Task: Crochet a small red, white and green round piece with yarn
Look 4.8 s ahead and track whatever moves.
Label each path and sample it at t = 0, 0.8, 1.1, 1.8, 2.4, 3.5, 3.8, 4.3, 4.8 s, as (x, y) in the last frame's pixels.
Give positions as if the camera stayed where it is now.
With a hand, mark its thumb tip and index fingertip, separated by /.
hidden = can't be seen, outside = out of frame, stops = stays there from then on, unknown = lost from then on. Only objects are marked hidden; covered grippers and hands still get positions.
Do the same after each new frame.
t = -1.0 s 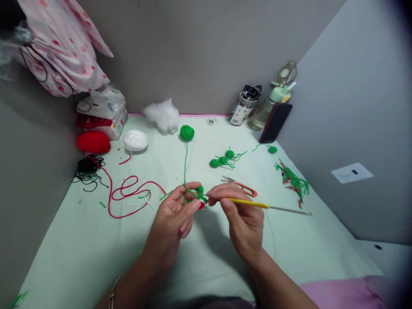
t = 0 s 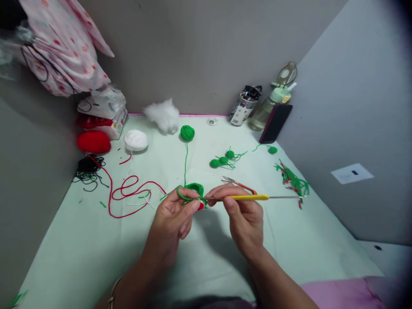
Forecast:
yellow-handled crochet hook: (252, 197) (251, 207) (227, 231) (241, 187) (223, 244) (241, 186) (247, 221) (244, 197) (246, 191)
left hand: (203, 198)/(196, 199) (205, 200)/(199, 194) (209, 202)/(194, 178) (204, 199)/(201, 183) (206, 202)/(200, 183) (203, 198)/(200, 185) (201, 198)/(195, 183) (202, 199)/(200, 185) (203, 197)/(200, 185)
right hand: (225, 195)/(213, 198) (220, 198)/(209, 200) (208, 206)/(196, 201) (225, 188)/(214, 193) (210, 210)/(196, 204) (225, 189)/(213, 194) (216, 207)/(203, 205) (218, 196)/(207, 198) (221, 192)/(210, 195)

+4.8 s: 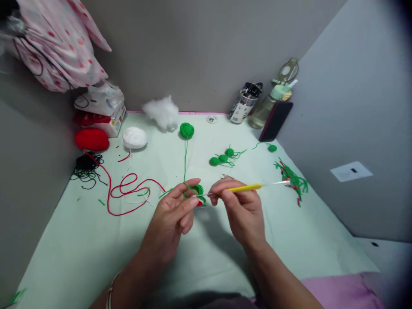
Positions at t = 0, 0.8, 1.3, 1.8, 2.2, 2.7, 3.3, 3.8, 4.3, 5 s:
yellow-handled crochet hook: (246, 188) (227, 237) (222, 237) (242, 184) (224, 239) (242, 200) (242, 185) (216, 238) (249, 188) (240, 185)
right hand: (221, 190)/(210, 192) (211, 206)/(196, 201) (209, 205)/(196, 199) (221, 187)/(210, 190) (208, 209)/(194, 205) (209, 199)/(198, 197) (220, 187)/(209, 191) (206, 207)/(191, 202) (226, 188)/(216, 191) (226, 186)/(214, 192)

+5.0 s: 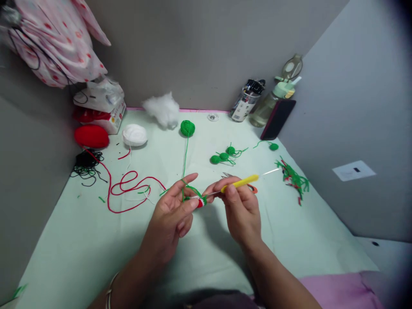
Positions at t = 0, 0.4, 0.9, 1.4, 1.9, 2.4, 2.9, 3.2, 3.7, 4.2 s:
yellow-handled crochet hook: (241, 183) (260, 203) (236, 230) (243, 200) (238, 196) (250, 201) (245, 193) (221, 236) (241, 185) (243, 183)
left hand: (201, 196)/(197, 176) (200, 195)/(194, 176) (204, 199)/(193, 177) (203, 195)/(198, 179) (203, 196)/(200, 180) (201, 195)/(197, 181) (203, 196)/(200, 181) (203, 194)/(201, 181) (204, 197)/(203, 184) (205, 200)/(205, 180)
right hand: (227, 184)/(215, 190) (229, 200)/(216, 197) (210, 207)/(196, 205) (214, 195)/(202, 195) (216, 191)/(207, 193) (217, 198)/(204, 197) (220, 192)/(208, 194) (208, 204)/(195, 199) (219, 188)/(208, 190) (224, 185)/(215, 191)

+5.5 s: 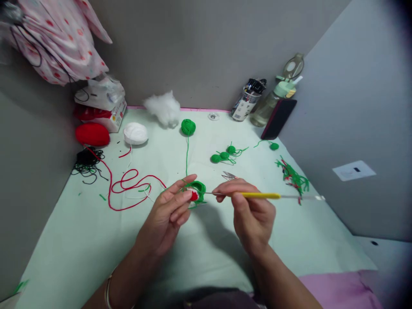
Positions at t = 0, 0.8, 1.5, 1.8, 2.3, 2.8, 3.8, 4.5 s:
yellow-handled crochet hook: (261, 196) (254, 201) (256, 194) (231, 221) (241, 195) (239, 183) (238, 185) (234, 232)
right hand: (225, 193)/(211, 193) (221, 197)/(207, 194) (226, 192)/(213, 193) (207, 201)/(196, 196) (211, 193)/(203, 192) (222, 184)/(215, 188) (218, 187)/(211, 189) (206, 208)/(193, 202)

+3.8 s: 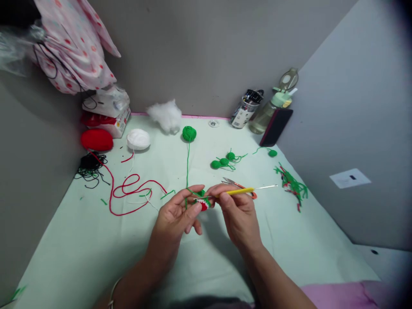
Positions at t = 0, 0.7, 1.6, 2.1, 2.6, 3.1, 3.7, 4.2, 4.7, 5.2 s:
yellow-handled crochet hook: (238, 191) (235, 238) (241, 196) (239, 187) (214, 243) (228, 227) (238, 191) (250, 208) (251, 197) (244, 211)
left hand: (205, 201)/(204, 189) (205, 203)/(197, 183) (204, 200)/(202, 189) (205, 200)/(203, 188) (204, 201)/(200, 185) (205, 201)/(202, 185) (204, 199)/(204, 189) (202, 201)/(199, 188) (200, 198)/(199, 184) (202, 198)/(202, 187)
right hand: (219, 193)/(212, 195) (207, 213)/(195, 207) (220, 194)/(211, 196) (226, 188)/(214, 195) (206, 212)/(193, 205) (208, 205)/(196, 202) (217, 191)/(208, 193) (219, 203)/(207, 201) (224, 196)/(213, 196) (215, 201)/(204, 198)

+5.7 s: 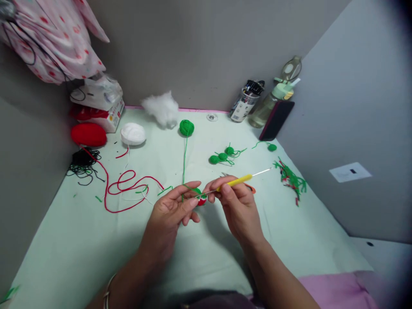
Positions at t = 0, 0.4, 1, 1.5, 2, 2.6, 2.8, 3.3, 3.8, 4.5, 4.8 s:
yellow-handled crochet hook: (236, 182) (246, 191) (249, 223) (236, 208) (235, 199) (236, 188) (234, 192) (236, 205) (224, 228) (244, 186) (235, 191)
left hand: (203, 196)/(201, 184) (199, 197)/(196, 184) (197, 196)/(194, 183) (201, 195)/(194, 175) (201, 197)/(198, 181) (199, 196)/(199, 183) (201, 195)/(200, 184) (199, 193)/(192, 175) (200, 194)/(198, 179) (199, 193)/(200, 180) (200, 193)/(194, 172)
right hand: (222, 184)/(211, 189) (221, 191)/(209, 196) (214, 208)/(200, 207) (205, 201)/(194, 198) (210, 193)/(201, 195) (214, 188)/(205, 190) (207, 193)/(198, 193) (209, 195)/(199, 194) (209, 199)/(197, 194) (219, 187)/(210, 189) (211, 193)/(204, 192)

